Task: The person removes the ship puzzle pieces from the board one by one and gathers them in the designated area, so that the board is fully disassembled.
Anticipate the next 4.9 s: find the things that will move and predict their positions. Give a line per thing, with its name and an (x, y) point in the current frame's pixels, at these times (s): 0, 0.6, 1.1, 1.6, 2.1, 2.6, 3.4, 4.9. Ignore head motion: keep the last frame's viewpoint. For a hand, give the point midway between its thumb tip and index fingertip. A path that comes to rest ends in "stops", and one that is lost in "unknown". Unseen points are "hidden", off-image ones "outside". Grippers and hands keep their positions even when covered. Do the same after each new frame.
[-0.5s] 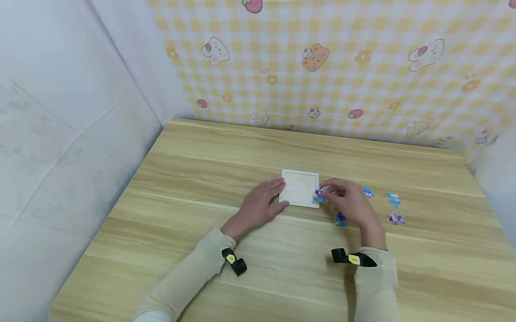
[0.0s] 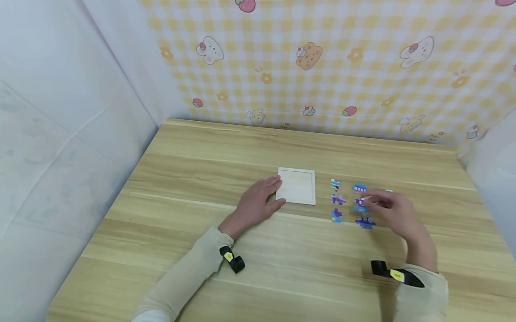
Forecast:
purple and blue puzzle piece: (360, 205) (391, 227) (396, 231) stops
right hand: (362, 200) (397, 224) (400, 228) stops

